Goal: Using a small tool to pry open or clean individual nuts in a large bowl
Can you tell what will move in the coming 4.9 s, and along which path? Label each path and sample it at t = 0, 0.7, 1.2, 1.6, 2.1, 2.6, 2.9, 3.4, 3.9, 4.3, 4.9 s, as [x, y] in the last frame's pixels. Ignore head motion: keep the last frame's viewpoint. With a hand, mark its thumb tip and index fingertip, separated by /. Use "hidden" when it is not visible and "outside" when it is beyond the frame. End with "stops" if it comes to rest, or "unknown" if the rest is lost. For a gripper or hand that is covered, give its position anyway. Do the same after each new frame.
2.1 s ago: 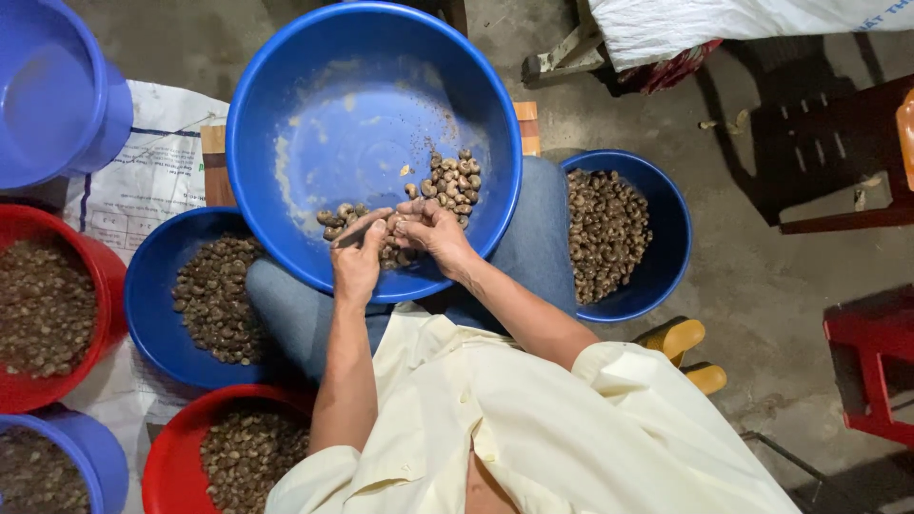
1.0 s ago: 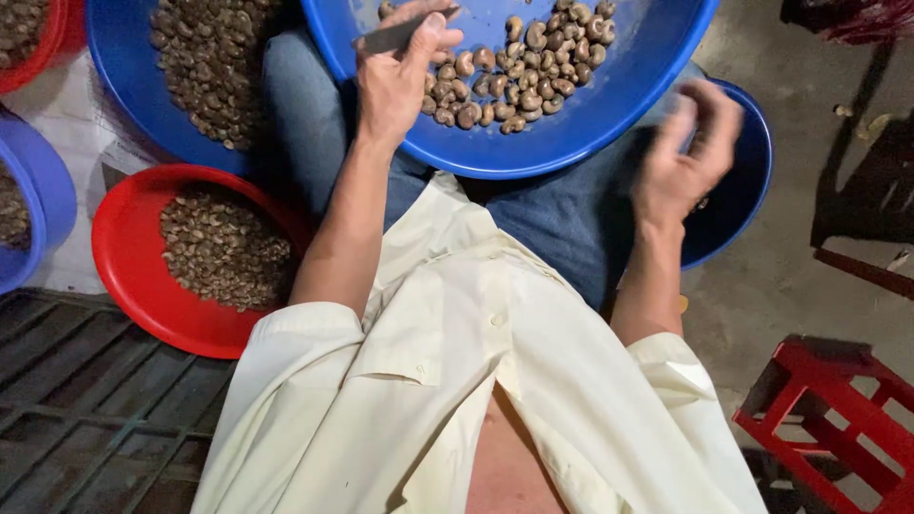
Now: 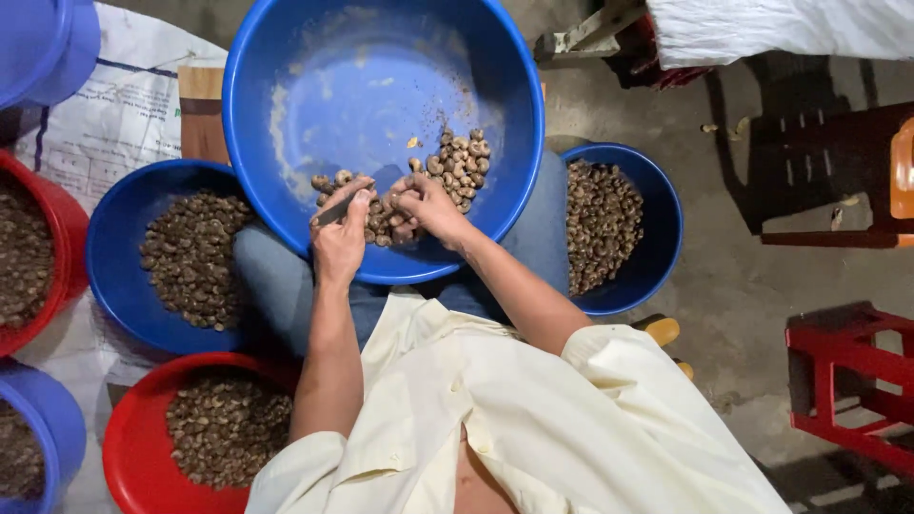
brown cashew nut: [391, 196] [385, 190] [386, 187] [389, 183] [392, 179] [385, 186] [433, 166] hidden hidden hidden hidden
left hand: [359, 191]/[367, 180] [378, 196]/[384, 183] [371, 195]/[378, 180] [374, 196]/[381, 181] [370, 193]/[376, 177] [375, 191]/[379, 180] [368, 191]/[376, 179] [366, 189]/[373, 181] [362, 181]/[371, 175] [363, 181]/[374, 173] [382, 185]/[386, 177]
right hand: [390, 198]/[392, 189] [387, 191]/[392, 187] [386, 194]/[395, 185] [391, 184]/[393, 184] [393, 183]/[387, 177] [391, 187]/[376, 183] [428, 187]/[432, 158] [596, 196]/[616, 186] [404, 223]/[403, 209] [386, 227]/[396, 204] [398, 188]/[388, 180]

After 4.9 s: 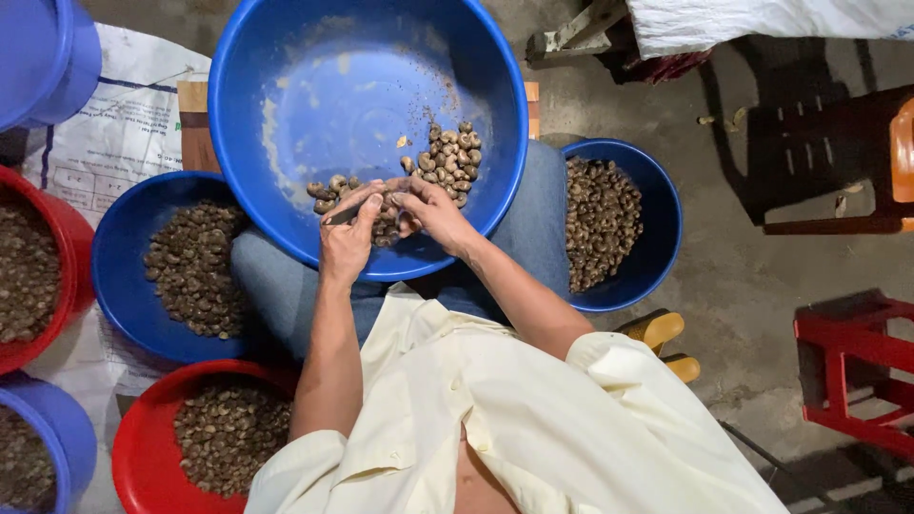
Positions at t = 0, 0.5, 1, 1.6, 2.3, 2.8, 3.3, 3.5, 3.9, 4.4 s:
small dark knife: [348, 213] [346, 214] [345, 216] [338, 212] [338, 215] [339, 214] [344, 217] [341, 216] [337, 215] [329, 212]
brown cashew nut: [388, 193] [387, 190] [389, 193] [383, 190] [382, 193] [386, 189] [387, 194] [388, 194] [539, 148] hidden
left hand: [377, 194]/[381, 186] [375, 195]/[380, 185] [377, 196]/[383, 186] [361, 191]/[370, 184] [369, 194]/[377, 185] [367, 194]/[377, 182] [370, 196]/[380, 186] [366, 196]/[375, 186] [355, 196]/[368, 190] [349, 196]/[358, 183]
right hand: [394, 196]/[384, 188] [391, 192]/[383, 187] [386, 198]/[390, 187] [390, 197]/[393, 191] [384, 200]/[389, 191] [387, 192]/[391, 186] [386, 202]/[392, 190] [390, 206]/[397, 191] [544, 157]/[553, 149] [539, 176]/[538, 168]

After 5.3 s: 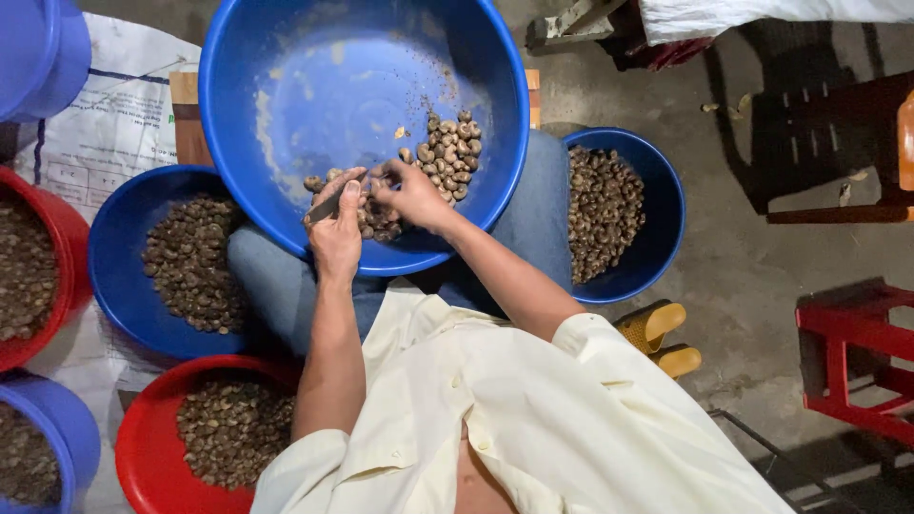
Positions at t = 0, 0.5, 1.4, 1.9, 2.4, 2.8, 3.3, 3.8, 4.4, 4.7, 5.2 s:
small dark knife: [330, 206] [337, 206] [331, 208] [330, 210] [333, 209] [336, 211] [333, 209] [337, 206] [341, 201] [335, 193] [305, 165]
brown cashew nut: [376, 183] [374, 183] [370, 181] [369, 177] [374, 178] [377, 182] [376, 183] [558, 134] hidden hidden hidden
left hand: [351, 181]/[357, 171] [362, 185]/[368, 174] [352, 186]/[359, 172] [355, 189]/[359, 174] [362, 188]/[367, 176] [363, 189]/[371, 176] [359, 191]/[365, 179] [360, 189]/[369, 178] [368, 187]/[371, 177] [366, 180]/[371, 169] [335, 151]/[339, 142]
right hand: [374, 193]/[373, 174] [373, 190]/[377, 176] [377, 183]/[380, 182] [376, 178]/[376, 182] [380, 178]/[379, 177] [378, 187]/[377, 175] [377, 189]/[379, 171] [555, 132]/[562, 124] [581, 191]/[606, 197] [585, 175]/[612, 164] [471, 189]/[469, 163]

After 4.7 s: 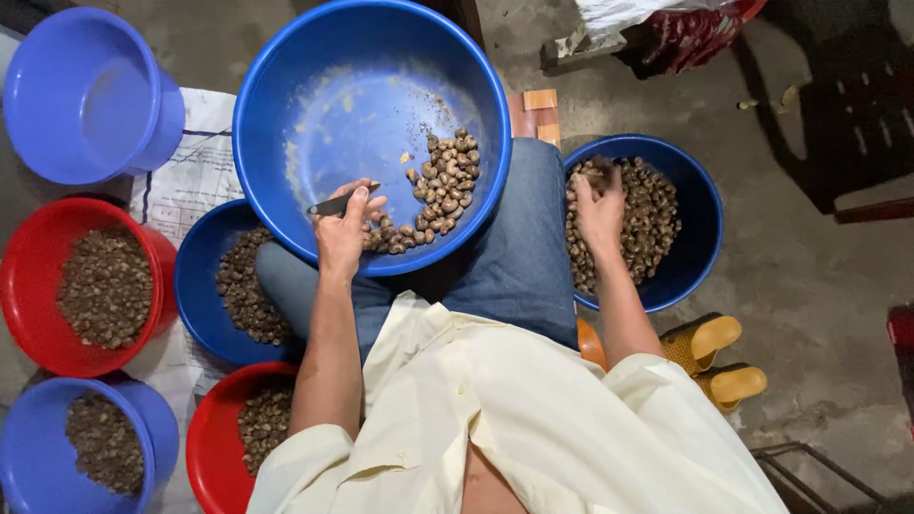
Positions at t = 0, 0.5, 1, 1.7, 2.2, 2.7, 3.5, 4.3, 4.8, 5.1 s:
small dark knife: [337, 204] [314, 183] [318, 191] [332, 198] [329, 197] [320, 195] [313, 196] [318, 194] [323, 195] [325, 194]
left hand: [363, 191]/[369, 183] [337, 169]/[343, 162] [337, 176]/[342, 168] [349, 185]/[353, 178] [347, 187]/[352, 179] [345, 176]/[350, 169] [332, 181]/[343, 172] [343, 175]/[350, 170] [353, 177]/[360, 172] [355, 178]/[362, 173]
right hand: [578, 177]/[610, 165] [448, 191]/[442, 167] [384, 245]/[375, 223] [389, 251]/[393, 239] [382, 252]/[382, 233] [365, 183]/[367, 178] [354, 185]/[356, 166] [361, 187]/[364, 166] [362, 187]/[369, 173] [368, 186]/[373, 185]

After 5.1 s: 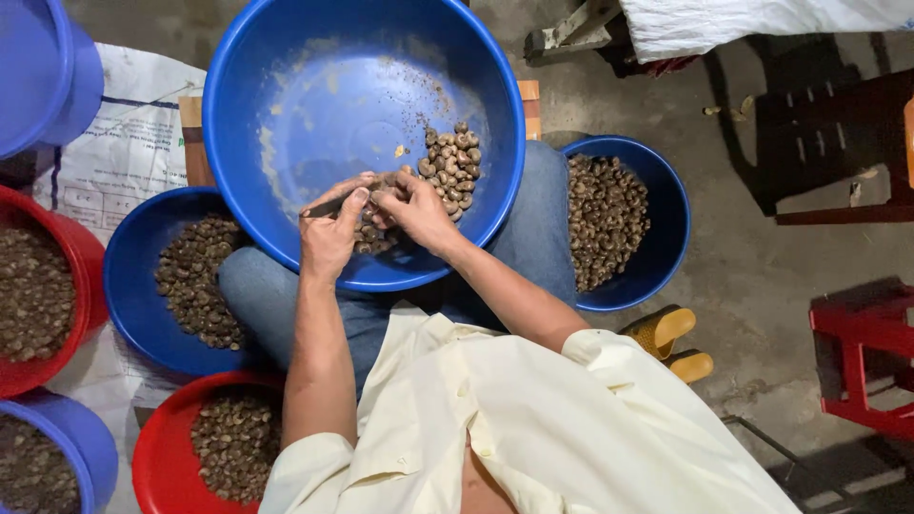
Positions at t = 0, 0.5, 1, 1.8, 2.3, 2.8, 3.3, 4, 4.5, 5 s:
small dark knife: [331, 206] [336, 205] [322, 204] [306, 200] [293, 198] [307, 196] [323, 200] stops
left hand: [367, 188]/[372, 182] [370, 190]/[374, 182] [357, 185]/[363, 177] [325, 186]/[333, 170] [312, 185]/[318, 167] [330, 177]/[336, 170] [351, 180]/[354, 173] stops
right hand: [374, 193]/[376, 191] [380, 186]/[368, 188] [380, 180]/[370, 176] [574, 184]/[579, 187] [400, 169]/[394, 160] [372, 210]/[365, 206] [367, 183]/[367, 175] [365, 185]/[365, 172] [366, 193]/[369, 169] [366, 196]/[367, 169]

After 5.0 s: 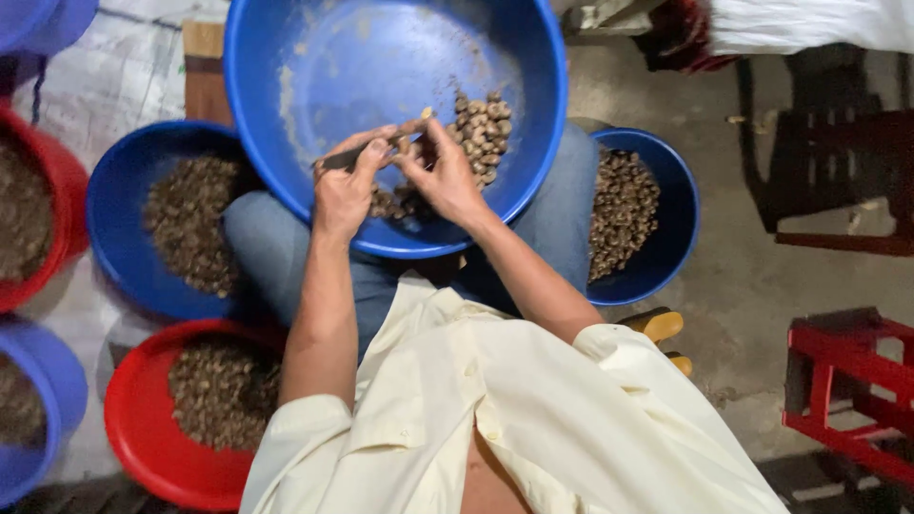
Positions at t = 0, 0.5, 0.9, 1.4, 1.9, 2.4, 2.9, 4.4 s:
small dark knife: [348, 157] [345, 157] [346, 155] [355, 159] [341, 155] [327, 146] [316, 147] [339, 152]
brown cashew nut: [400, 144] [396, 140] [397, 136] [408, 137] [438, 129] hidden hidden hidden
left hand: [385, 138]/[392, 133] [378, 142]/[388, 132] [377, 140]/[389, 130] [392, 140]/[399, 131] [375, 134]/[385, 126] [354, 126]/[362, 118] [343, 145]/[345, 120] [372, 135]/[378, 130]
right hand: [395, 159]/[400, 130] [392, 149]/[399, 132] [397, 141]/[394, 133] [412, 135]/[402, 141] [443, 130]/[433, 128] [626, 177]/[630, 175] [477, 147]/[470, 137] [393, 149]/[388, 142]

